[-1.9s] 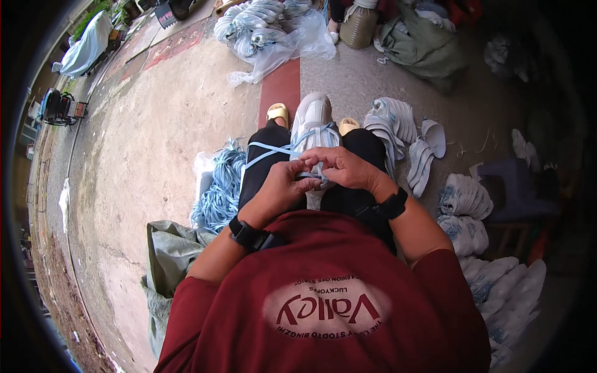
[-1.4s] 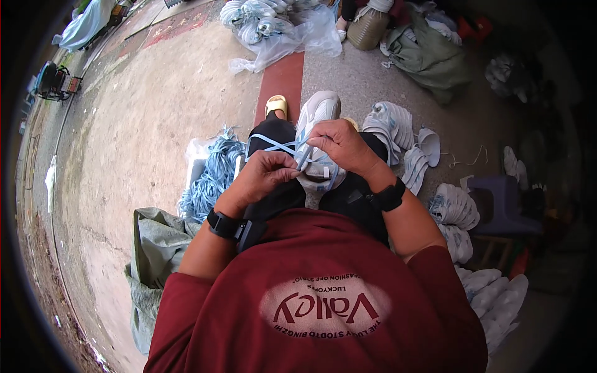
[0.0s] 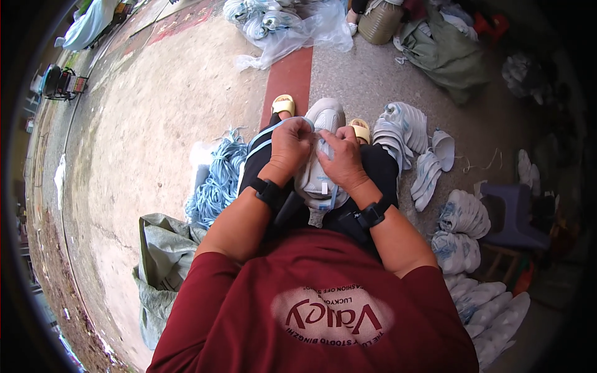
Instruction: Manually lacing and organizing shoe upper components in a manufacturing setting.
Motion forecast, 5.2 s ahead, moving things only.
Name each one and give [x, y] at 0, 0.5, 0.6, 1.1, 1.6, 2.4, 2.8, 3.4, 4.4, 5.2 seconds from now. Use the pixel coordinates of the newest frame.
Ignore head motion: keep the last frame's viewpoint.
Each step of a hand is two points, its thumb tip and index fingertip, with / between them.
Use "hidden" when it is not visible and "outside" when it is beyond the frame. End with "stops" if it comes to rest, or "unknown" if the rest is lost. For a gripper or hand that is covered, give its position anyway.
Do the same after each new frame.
white shoe upper: [323, 154] [319, 153] [320, 153] [313, 147] [318, 151] [327, 151] [327, 157] [326, 164] [326, 164] [326, 156]
light blue shoelace: [312, 132] [311, 134] [311, 131] [300, 129] [304, 135] [318, 142] [338, 153] [340, 157] [331, 163] [330, 178]
left hand: [308, 135]/[307, 133] [304, 133]/[302, 133] [305, 136]/[302, 136] [301, 138]/[302, 134] [306, 146]/[306, 142] [316, 144]/[310, 138] [315, 165]/[316, 155] [339, 205]/[346, 203] [330, 167]/[333, 158] [328, 187]/[337, 174]
right hand: [319, 154]/[321, 133] [313, 146]/[314, 143] [312, 146]/[313, 142] [309, 136]/[309, 138] [317, 145]/[317, 144] [319, 175]/[326, 179] [427, 192]/[423, 212] [400, 177]/[397, 168] [337, 166]/[333, 167] [392, 65]/[376, 75]

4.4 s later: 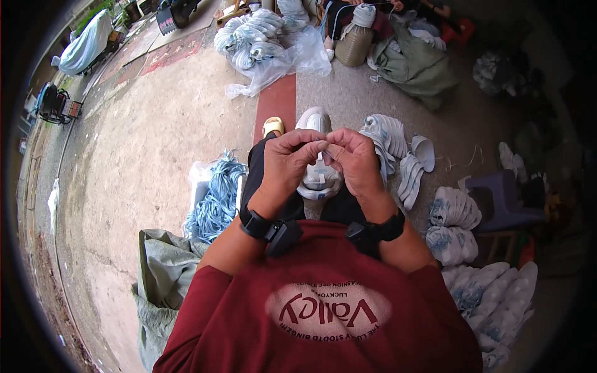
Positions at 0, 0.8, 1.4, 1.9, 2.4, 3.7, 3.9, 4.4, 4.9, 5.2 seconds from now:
light blue shoelace: [323, 142] [324, 139] [331, 260] [317, 191] [316, 192] [314, 189] [314, 188] [323, 218] stops
left hand: [322, 144]/[324, 138] [321, 181]/[328, 168] [330, 135]/[326, 128] [343, 189]/[331, 189] [344, 188]/[329, 192] [347, 188]/[332, 192] [349, 188]/[330, 196] [362, 210]/[344, 212] [360, 205]/[342, 204] [365, 204]/[348, 203]
right hand: [327, 144]/[324, 145] [353, 57]/[345, 64] [437, 325]/[414, 292] [332, 140]/[330, 134] [329, 138]/[329, 137] [313, 140]/[319, 139] [312, 136]/[319, 135] [318, 124]/[322, 127] [327, 169]/[325, 156] [316, 157]/[312, 147]

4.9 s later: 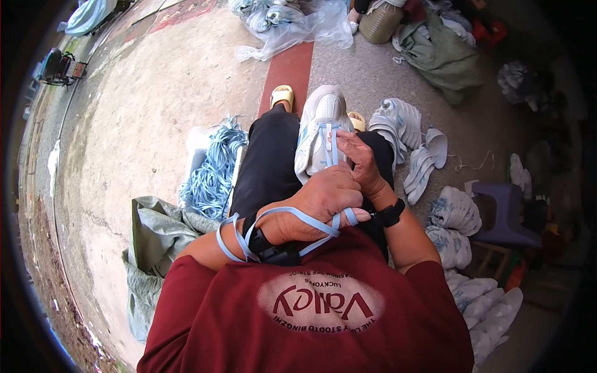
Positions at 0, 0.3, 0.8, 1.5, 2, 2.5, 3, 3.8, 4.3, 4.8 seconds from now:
light blue shoelace: [319, 220] [321, 219] [309, 194] [325, 132] [333, 129] [335, 127] [324, 128] [327, 127] stops
left hand: [367, 216]/[346, 209] [372, 216]/[352, 209] [337, 187]/[319, 186] [204, 185]/[197, 190] [323, 124]/[316, 119] [325, 116]/[326, 114] [276, 146]/[273, 145] [117, 220]/[117, 218] [178, 202]/[177, 209] [307, 134]/[305, 137]
right hand: [335, 157]/[334, 143] [324, 141]/[321, 130] [351, 137]/[348, 139] [406, 197]/[410, 195] [352, 144]/[349, 135] [356, 139]/[353, 137] [362, 145]/[355, 139] [492, 257]/[490, 259] [442, 227]/[442, 232] [349, 133]/[352, 134]

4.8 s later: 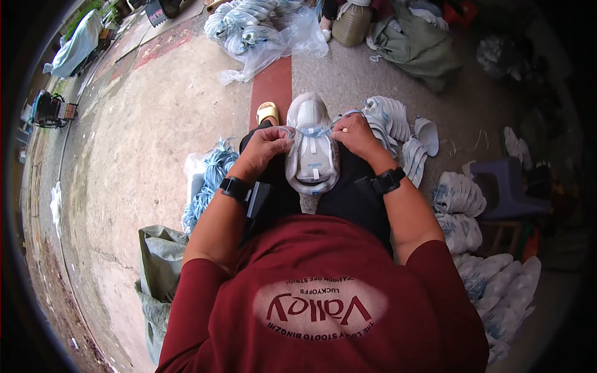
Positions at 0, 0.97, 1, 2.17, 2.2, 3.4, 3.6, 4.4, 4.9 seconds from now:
light blue shoelace: [312, 131] [310, 132] [309, 132] [309, 132] [309, 133] [301, 136] [302, 135] [297, 136] [312, 134]
left hand: [293, 142]/[292, 146] [295, 146]/[293, 149] [300, 148]/[298, 151] [298, 176]/[293, 177] [298, 177]/[291, 179] [297, 135]/[294, 134] [299, 132]/[293, 135] [297, 140]/[296, 139] [299, 142]/[294, 143]
right hand: [333, 135]/[336, 135] [321, 133]/[327, 133] [321, 135]/[326, 133] [329, 137]/[329, 134] [329, 137]/[328, 132] [311, 139]/[307, 135] [311, 137]/[307, 135] [302, 142]/[308, 138] [365, 141]/[362, 149]

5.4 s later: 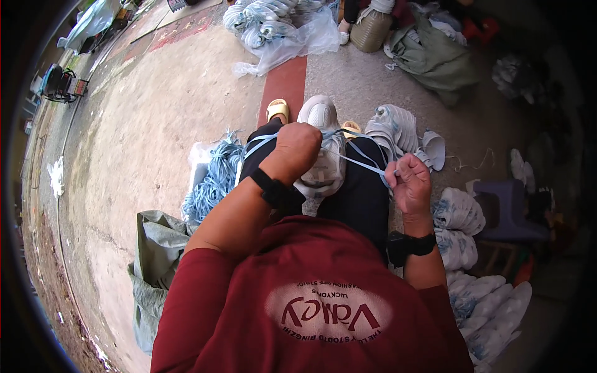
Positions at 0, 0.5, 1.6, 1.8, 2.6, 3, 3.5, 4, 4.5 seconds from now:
light blue shoelace: [332, 138] [334, 143] [320, 139] [321, 138] [328, 139] [326, 139] [320, 140] [318, 140] [320, 131]
left hand: [300, 144]/[300, 144] [301, 133]/[293, 133] [203, 181]/[203, 180] [266, 141]/[265, 141] [320, 136]/[312, 142] [316, 134]/[309, 142] [306, 142]/[294, 137] [261, 153]/[258, 149] [305, 142]/[306, 131]
right hand: [408, 166]/[407, 177] [467, 221]/[464, 227] [416, 203]/[418, 203] [368, 154]/[369, 148] [337, 136]/[340, 145] [336, 139]/[337, 146] [337, 160]/[339, 155] [376, 159]/[380, 151] [337, 145]/[337, 132]

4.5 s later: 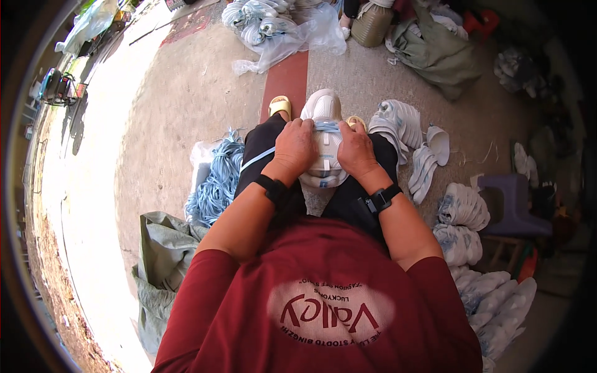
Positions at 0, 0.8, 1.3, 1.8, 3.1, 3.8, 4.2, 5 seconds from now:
light blue shoelace: [325, 128] [325, 130] [325, 128] [326, 127] [323, 128] [300, 127] [303, 129] [316, 131]
left hand: [309, 139]/[310, 128] [244, 157]/[244, 157] [159, 236]/[160, 237] [203, 201]/[201, 208] [298, 128]/[295, 133] [338, 139]/[335, 137] [294, 140]/[291, 146] [309, 130]/[307, 133]
right hand: [342, 141]/[342, 128] [393, 159]/[394, 158] [458, 256]/[456, 259] [422, 227]/[425, 231] [340, 128]/[345, 132] [344, 139]/[344, 137] [327, 142]/[323, 135] [338, 140]/[326, 137]

